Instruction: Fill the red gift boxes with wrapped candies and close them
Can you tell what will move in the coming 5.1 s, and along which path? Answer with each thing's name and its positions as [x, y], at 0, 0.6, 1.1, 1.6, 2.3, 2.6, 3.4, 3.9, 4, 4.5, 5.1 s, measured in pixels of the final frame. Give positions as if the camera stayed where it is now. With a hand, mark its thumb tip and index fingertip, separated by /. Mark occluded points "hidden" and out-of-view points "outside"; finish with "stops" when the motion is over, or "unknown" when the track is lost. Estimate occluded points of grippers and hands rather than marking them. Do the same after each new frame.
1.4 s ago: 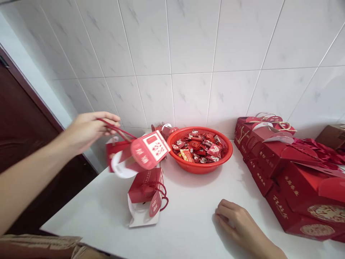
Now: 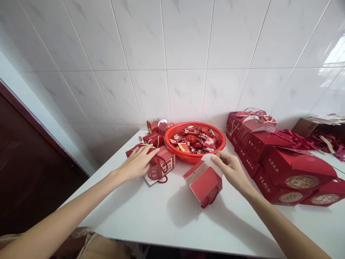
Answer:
red gift box with white lining and cord handle: [203, 181] [196, 180] [196, 189] [194, 184] [192, 179] stops
red gift box with cord handle and round tag: [160, 164] [158, 154] stops
left hand: [149, 163]/[161, 152] [185, 173]/[192, 160] [187, 192]/[187, 160] [187, 199]/[193, 164] [190, 149]/[192, 154] [194, 156]/[199, 154] [202, 157]/[197, 154] unknown
right hand: [210, 155]/[218, 166] [210, 165]/[206, 166] [210, 197]/[200, 162] [207, 183]/[203, 159] [220, 158]/[219, 168] [219, 159]/[219, 168] [215, 164]/[216, 174] [215, 166]/[215, 175] [214, 166]/[215, 176] [213, 168]/[215, 178] [215, 173]/[215, 179]

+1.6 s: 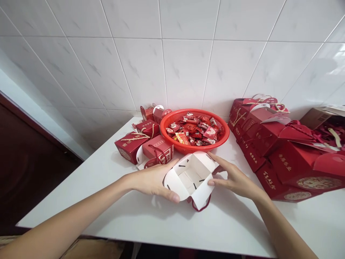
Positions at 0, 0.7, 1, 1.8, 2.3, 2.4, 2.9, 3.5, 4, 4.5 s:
left hand: [183, 202]/[191, 158] [189, 141]/[191, 146] [193, 148]/[198, 145] [201, 149]/[195, 145] unknown
right hand: [207, 180]/[204, 152] [225, 153]/[221, 163] [223, 154]/[221, 163] [217, 158]/[217, 169] [216, 160]/[216, 170] [216, 161]/[216, 170] [214, 163]/[215, 172] [215, 167]/[216, 174] [216, 168]/[212, 174] [216, 169]/[210, 173]

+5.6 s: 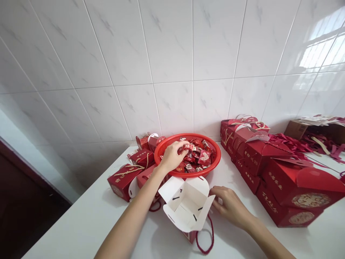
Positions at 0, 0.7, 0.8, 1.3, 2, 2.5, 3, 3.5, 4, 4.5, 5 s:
red candy packet with black and white lettering: [187, 147] [185, 157] [183, 158] [185, 158] [187, 161] [188, 161] [188, 161] [188, 162] [187, 161] [184, 160] [182, 155]
left hand: [186, 151]/[190, 145] [186, 159]/[190, 154] [185, 159]/[190, 154] [185, 164]/[189, 154] [189, 168]/[191, 161] [191, 169]/[191, 160] [191, 171]/[190, 158] [192, 171]/[191, 162] [191, 168]/[189, 164] [187, 163]/[186, 162] [186, 157]/[186, 159]
right hand: [214, 198]/[209, 205] [191, 161]/[192, 151] [185, 159]/[185, 148] [185, 161]/[185, 157] [186, 164]/[188, 162] [189, 165]/[190, 162] [190, 165]/[190, 162] [191, 166]/[193, 162] [189, 164]/[192, 162] [185, 158]/[187, 159] [186, 152]/[188, 155]

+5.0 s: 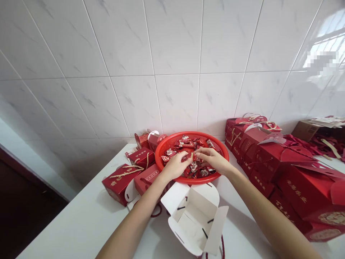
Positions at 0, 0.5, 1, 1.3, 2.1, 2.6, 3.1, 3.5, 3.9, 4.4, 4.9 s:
left hand: [192, 159]/[191, 161] [192, 155]/[190, 157] [192, 155]/[190, 158] [193, 155]/[191, 158] [193, 153]/[191, 157] [192, 153]/[187, 159] [196, 156]/[192, 159] [194, 152]/[191, 155] stops
right hand: [193, 155]/[194, 157] [192, 156]/[192, 157] [192, 160]/[193, 159] [193, 159]/[194, 158] [194, 158]/[193, 156] [193, 160]/[194, 157] [193, 161]/[193, 157] [195, 158]/[198, 155] [196, 157]/[200, 154] [199, 148]/[196, 150] [198, 159]/[197, 148]

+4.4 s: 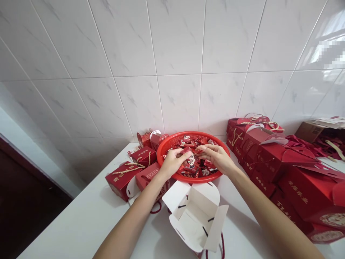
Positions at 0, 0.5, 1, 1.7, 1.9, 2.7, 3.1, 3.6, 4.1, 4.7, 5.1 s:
red candy packet with black and white lettering: [189, 157] [189, 156] [186, 152] [186, 154] [186, 154] [189, 159] [190, 153] [198, 149] [202, 146] [210, 143] [216, 141]
small red wrapped candy with gold edge: [199, 152] [199, 153] [201, 152] [200, 153] [198, 156] [200, 153] [198, 154] [205, 148] [209, 146] [217, 143] [224, 140]
left hand: [195, 152]/[190, 157] [195, 153]/[191, 155] [195, 159]/[186, 149] [196, 160]/[189, 150] [196, 160]/[190, 150] [192, 151]/[186, 157] [195, 151]/[192, 157] [193, 148]/[195, 157] [197, 173]/[196, 165] [197, 173]/[204, 169] [200, 164]/[205, 149]
right hand: [200, 148]/[197, 149] [199, 158]/[198, 147] [198, 156]/[200, 152] [197, 154]/[197, 152] [197, 158]/[197, 156] [199, 154]/[199, 155] [196, 160]/[197, 160] [204, 145]/[205, 146] [207, 140]/[209, 143] [215, 136]/[215, 139] [224, 132]/[221, 134]

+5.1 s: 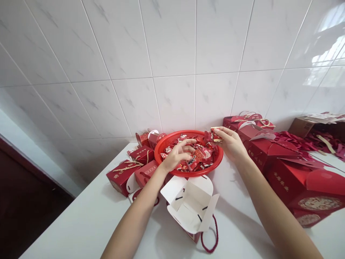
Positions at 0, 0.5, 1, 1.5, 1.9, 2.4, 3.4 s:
red gift box with white lining and cord handle: [190, 206] [190, 206] [190, 206] [190, 206] [190, 206] [190, 206] [189, 222]
red candy packet with black and white lettering: [208, 137] [194, 219] [194, 219] [194, 219] [194, 219] [194, 219] hidden
small red wrapped candy with gold edge: [216, 137] [198, 182] [187, 211] [187, 211] [187, 211] [187, 211] hidden
red wrapped candy with round label: hidden hidden hidden [182, 161] [188, 160] [194, 219] [194, 219]
left hand: [193, 159]/[198, 146] [188, 147]/[188, 146] [180, 167]/[187, 164] [182, 155]/[185, 152] [187, 156]/[188, 151] [186, 148]/[186, 148] [190, 161]/[188, 157]
right hand: [212, 129]/[212, 131] [192, 166]/[191, 168] [195, 152]/[197, 156] [193, 157]/[194, 159] [188, 163]/[190, 164] [195, 176]/[192, 176] [215, 229]/[223, 249]

